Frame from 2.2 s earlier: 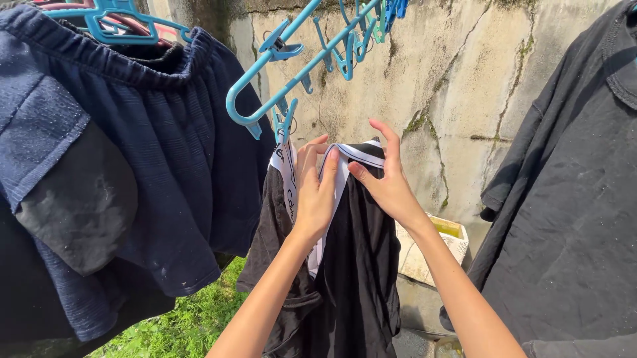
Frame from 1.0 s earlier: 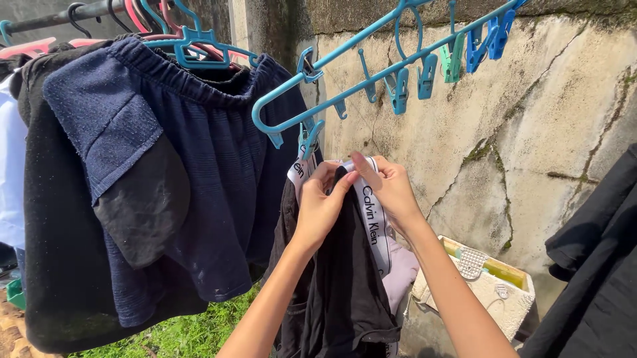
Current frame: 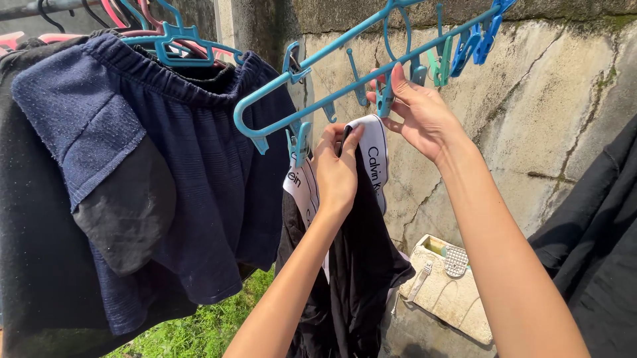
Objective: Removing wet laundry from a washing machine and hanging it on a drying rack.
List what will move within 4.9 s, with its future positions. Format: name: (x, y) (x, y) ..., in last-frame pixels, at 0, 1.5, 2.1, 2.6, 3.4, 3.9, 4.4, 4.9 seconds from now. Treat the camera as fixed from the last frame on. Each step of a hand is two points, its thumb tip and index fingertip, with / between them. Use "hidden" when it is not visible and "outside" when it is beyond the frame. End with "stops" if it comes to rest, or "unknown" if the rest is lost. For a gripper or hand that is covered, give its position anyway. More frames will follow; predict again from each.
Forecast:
black boxer briefs with white waistband: (364, 234) (358, 226) (363, 229) (373, 235) (357, 283) stops
left hand: (357, 129)/(355, 133) (361, 112)/(352, 109) (370, 102)/(363, 102) (369, 104)/(361, 105) (310, 140)/(342, 124) (237, 163)/(282, 136) (40, 236)/(95, 183) outside
right hand: (399, 65)/(375, 77) (387, 82)/(379, 81) (395, 75)/(386, 73) (392, 76)/(380, 80) (456, 122)/(430, 101) (408, 145)/(388, 117) (282, 191)/(264, 157) (83, 262)/(65, 230)

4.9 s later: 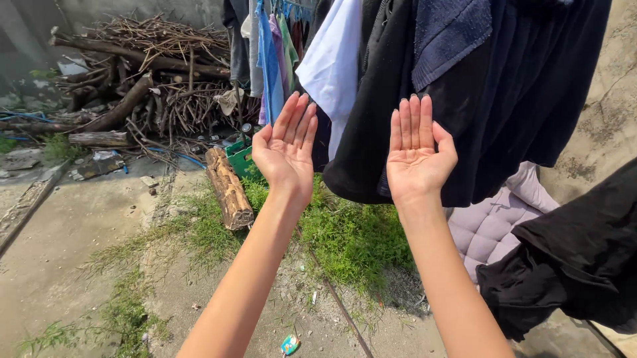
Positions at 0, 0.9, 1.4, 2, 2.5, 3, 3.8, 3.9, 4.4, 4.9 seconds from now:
left hand: (269, 125)/(295, 95) (5, 203)/(17, 163) outside outside outside outside unknown
right hand: (435, 123)/(426, 97) (197, 133)/(180, 115) (35, 152)/(10, 137) outside outside outside outside outside outside unknown

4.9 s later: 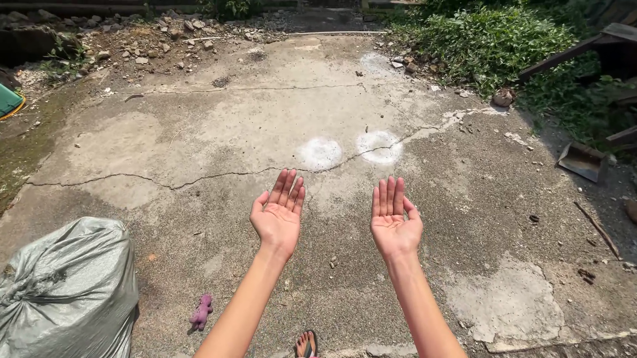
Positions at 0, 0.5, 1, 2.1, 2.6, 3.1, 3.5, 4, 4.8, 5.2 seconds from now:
left hand: (267, 191)/(286, 172) (267, 121)/(279, 107) (277, 73)/(286, 63) outside outside outside outside outside outside outside
right hand: (403, 199)/(402, 179) (370, 126)/(369, 110) (364, 73)/(363, 61) outside outside outside outside outside outside outside

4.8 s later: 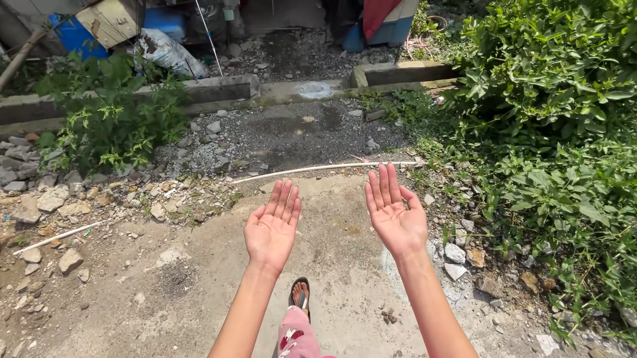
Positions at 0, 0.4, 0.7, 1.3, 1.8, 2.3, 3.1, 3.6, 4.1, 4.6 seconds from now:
left hand: (265, 205)/(280, 182) (265, 113)/(279, 98) (265, 82)/(279, 70) (289, 29)/(298, 20) (292, 1)/outside outside outside outside outside outside
right hand: (400, 186)/(392, 164) (368, 110)/(363, 92) (361, 79)/(357, 63) (361, 21)/(357, 10) outside outside outside outside outside outside

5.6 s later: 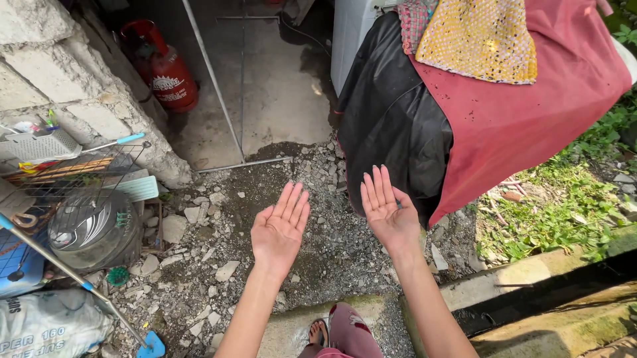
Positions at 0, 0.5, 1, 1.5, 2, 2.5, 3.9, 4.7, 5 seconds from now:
left hand: (272, 207)/(291, 183) (247, 160)/(263, 140) (252, 94)/(264, 78) (241, 60)/(252, 47) (237, 17)/(250, 9) outside outside outside outside
right hand: (393, 189)/(385, 167) (362, 140)/(354, 121) (338, 77)/(329, 63) (320, 44)/(313, 33) (299, 11)/(296, 1) outside outside outside outside

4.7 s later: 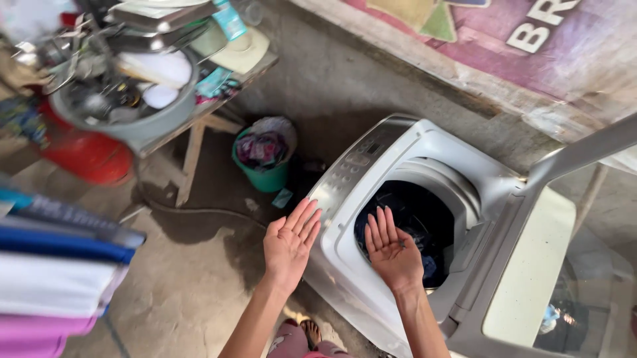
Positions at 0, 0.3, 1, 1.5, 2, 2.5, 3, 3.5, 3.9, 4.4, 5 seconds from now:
gray cloth with white stripes: (400, 246) (400, 246) (400, 246) (400, 246) (400, 246) (400, 246) (403, 245) (408, 220) (400, 194) stops
blue cloth with white stars: (428, 266) (428, 266) (428, 266) (428, 266) (428, 266) (428, 266) (428, 266) (428, 266) (412, 240) (410, 239) (421, 207)
left hand: (283, 217)/(308, 200) (316, 174)/(340, 166) (395, 160)/(419, 170) (405, 195)/(421, 208) (397, 218)/(404, 229) (392, 232)/(397, 244) (394, 240)/(393, 245) (392, 257)/(392, 223) (374, 211)/(375, 197) (390, 240)/(384, 211) (385, 223)/(383, 217)
right hand: (397, 229)/(388, 207) (416, 210)/(412, 189) (447, 219)/(453, 203) (459, 235)/(454, 222) (434, 252)/(428, 242) (425, 254)/(418, 248) (392, 261)/(414, 269) (405, 239)/(400, 241) (409, 266)/(428, 276) (406, 262)/(403, 268) (435, 225)/(425, 225)

